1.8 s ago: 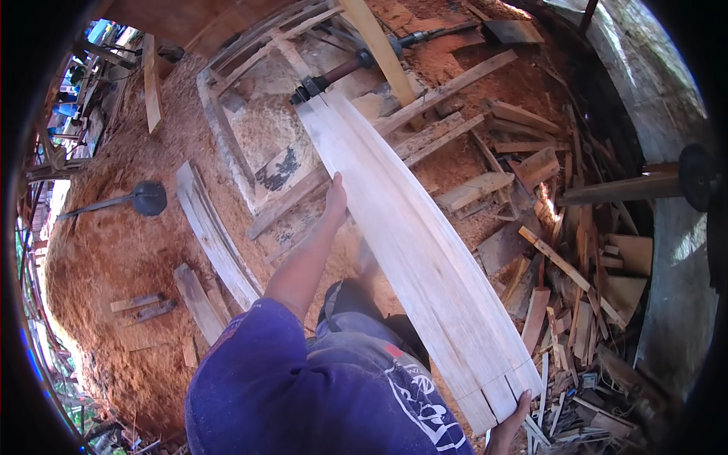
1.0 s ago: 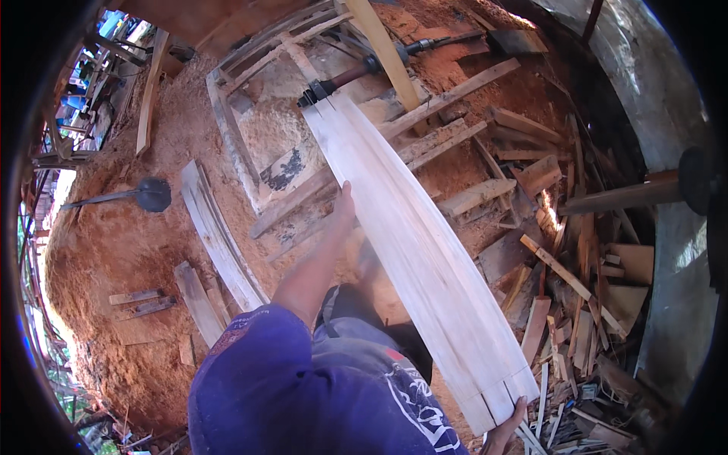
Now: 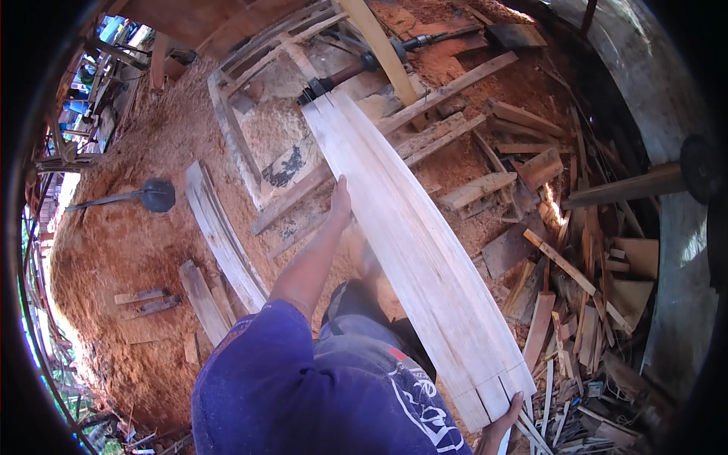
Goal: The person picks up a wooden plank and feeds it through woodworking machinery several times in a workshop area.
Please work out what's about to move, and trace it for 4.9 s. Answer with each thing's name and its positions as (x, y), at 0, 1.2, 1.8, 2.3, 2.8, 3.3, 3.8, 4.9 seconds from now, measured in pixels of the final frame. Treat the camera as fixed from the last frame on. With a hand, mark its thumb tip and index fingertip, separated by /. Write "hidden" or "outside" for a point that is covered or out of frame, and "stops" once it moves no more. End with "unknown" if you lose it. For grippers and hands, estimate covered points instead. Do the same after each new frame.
wide pale wooden plank with slotted ends: (409, 241) (408, 235) (412, 241) (421, 283) (410, 293) (405, 331) (441, 437) (492, 435)
left hand: (342, 178)/(351, 179) (339, 171)/(345, 174) (345, 179)/(354, 180) (367, 250)/(383, 246) (367, 244)/(384, 242) (428, 346)/(427, 335) (500, 433)/(500, 435) outside
right hand: (523, 395)/(512, 380) (520, 383)/(512, 371) (522, 396)/(513, 381) (537, 441)/(530, 428) (510, 431)/(512, 419) outside outside outside

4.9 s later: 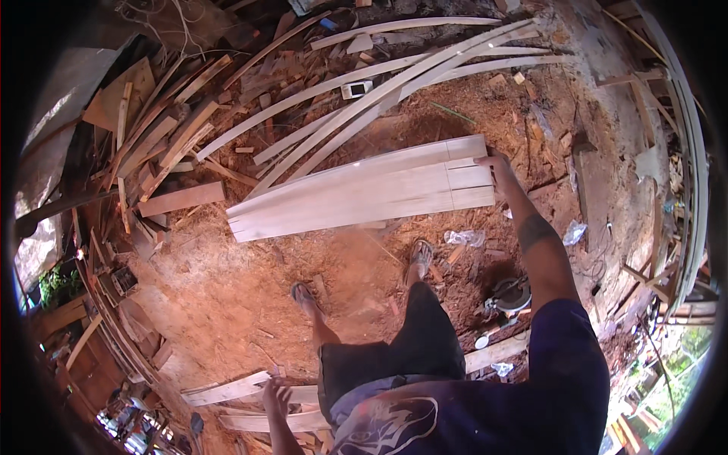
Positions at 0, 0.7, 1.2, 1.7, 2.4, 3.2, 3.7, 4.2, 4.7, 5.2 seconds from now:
wide pale wooden plank with slotted ends: (362, 192) (398, 142) stops
left hand: (268, 380)/(274, 377) (295, 390)/(298, 385) (217, 395)/(223, 393) (193, 374)/(197, 373) (151, 370)/(153, 369) (140, 341)/(143, 340) (163, 339)/(166, 334) (210, 353)/(217, 347) (239, 313)/(245, 306) (389, 323)/(385, 315)
right hand: (479, 161)/(472, 151) (373, 326)/(387, 316) (271, 305)/(277, 305) (132, 268)/(133, 263) (136, 285)/(138, 285) (160, 326)/(164, 326) (260, 402)/(258, 404) (248, 384)/(250, 379) (290, 380)/(290, 377) (358, 365)/(354, 358)

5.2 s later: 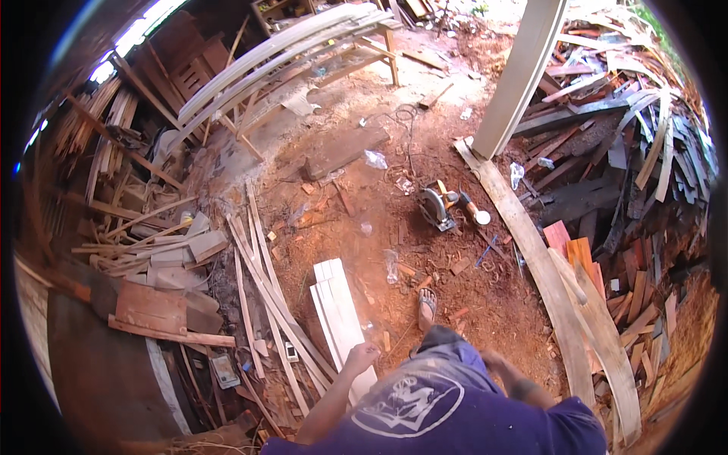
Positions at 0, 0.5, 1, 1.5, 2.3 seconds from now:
left hand: (366, 355)/(364, 358) (316, 294)/(315, 300) (365, 193)/(364, 196) (433, 325)/(431, 321) (549, 431)/(551, 427)
right hand: (457, 357)/(456, 360) (471, 294)/(470, 297) (379, 405)/(376, 404) (402, 446)/(400, 443) outside

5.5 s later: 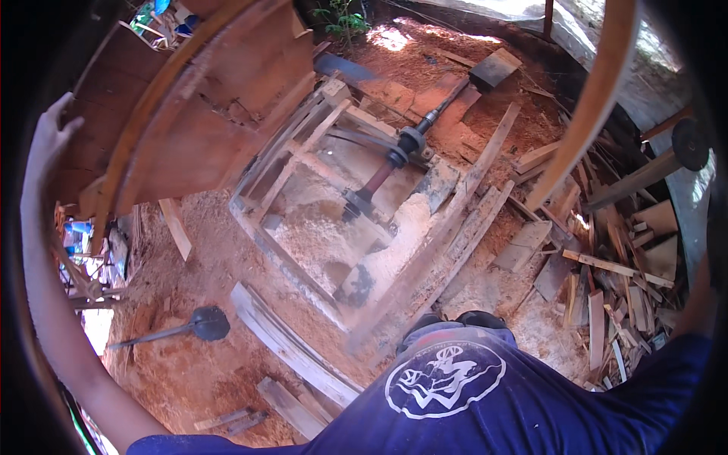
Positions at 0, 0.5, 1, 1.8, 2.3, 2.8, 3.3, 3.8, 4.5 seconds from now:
worn reddish plywood sheet: (188, 114) (388, 220) (374, 212) (406, 205) (406, 205) (406, 205) hidden hidden hidden
long yellowish wooden stick: hidden hidden (668, 350) hidden hidden (663, 389) (660, 307) (660, 289) (660, 289)
left hand: (92, 127)/(92, 103) (377, 319)/(388, 267) (435, 311)/(442, 288) (453, 313)/(458, 292) (558, 354)/(555, 348) (577, 342)/(573, 341) (580, 345)/(576, 342) (629, 367)/(625, 366) (602, 441)/(602, 437)

